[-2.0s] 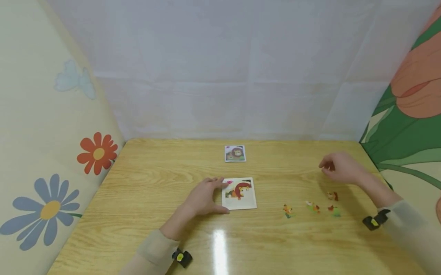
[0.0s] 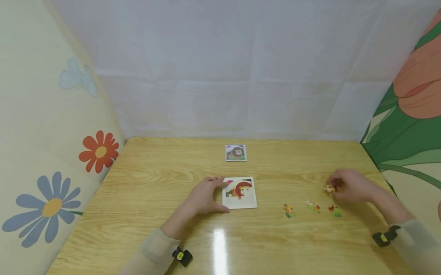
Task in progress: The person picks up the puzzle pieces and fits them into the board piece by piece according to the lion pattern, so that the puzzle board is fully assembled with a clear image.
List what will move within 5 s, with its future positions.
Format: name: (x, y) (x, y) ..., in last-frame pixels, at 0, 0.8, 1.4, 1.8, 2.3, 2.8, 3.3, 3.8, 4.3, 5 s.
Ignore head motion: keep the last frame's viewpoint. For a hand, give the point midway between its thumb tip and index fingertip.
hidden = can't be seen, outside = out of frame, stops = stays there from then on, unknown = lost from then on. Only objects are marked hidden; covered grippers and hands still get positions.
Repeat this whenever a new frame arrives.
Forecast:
yellow and red lion face puzzle piece: (331, 188) (301, 171) (272, 176) (253, 185) (247, 189) (247, 189) (247, 184) stops
right hand: (313, 188) (285, 172) (257, 177) (240, 185) (234, 190) (234, 192) (234, 187) (237, 185) (261, 179) (273, 194)

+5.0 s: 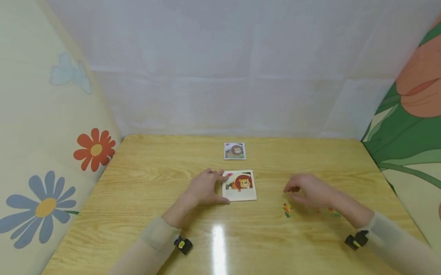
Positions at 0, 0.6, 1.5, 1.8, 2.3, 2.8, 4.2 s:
orange and dark green puzzle piece: (287, 209) (287, 210) (282, 205) (274, 189) (254, 181) (237, 190) (231, 192)
right hand: (272, 193) (272, 206) (266, 203) (258, 190) (238, 182) (222, 189) (216, 192)

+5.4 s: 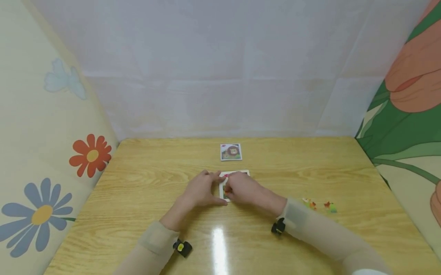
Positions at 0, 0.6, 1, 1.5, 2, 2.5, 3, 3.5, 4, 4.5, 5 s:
light green and orange puzzle piece: (309, 203) (309, 203) (309, 203) (309, 203) (309, 203) (309, 203) (309, 203) (306, 203) (301, 200) stops
right hand: (212, 193) (239, 180) (267, 175) (286, 181) (295, 189) (293, 200) (292, 201) (289, 201) (285, 198) stops

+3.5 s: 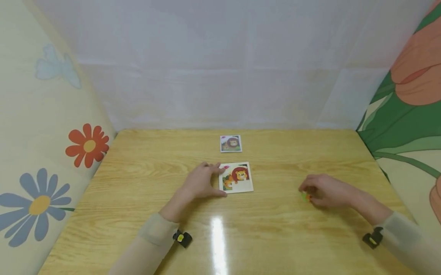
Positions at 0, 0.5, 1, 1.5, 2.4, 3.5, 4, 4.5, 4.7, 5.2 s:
light green and orange puzzle piece: (306, 196) (301, 193) (303, 192) (303, 193) (281, 175) (240, 180) (237, 184) stops
right hand: (289, 194) (285, 191) (283, 193) (285, 192) (262, 176) (224, 182) (221, 186) stops

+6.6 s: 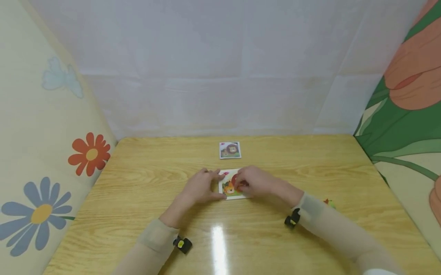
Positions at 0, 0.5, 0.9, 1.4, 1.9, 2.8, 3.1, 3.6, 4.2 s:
green puzzle piece with red tip: (329, 203) (329, 203) (329, 203) (329, 203) (329, 203) (329, 203) (329, 204) (327, 204) (315, 187)
right hand: (222, 187) (249, 171) (282, 162) (310, 164) (317, 184) (312, 205) (311, 205) (309, 206) (298, 189)

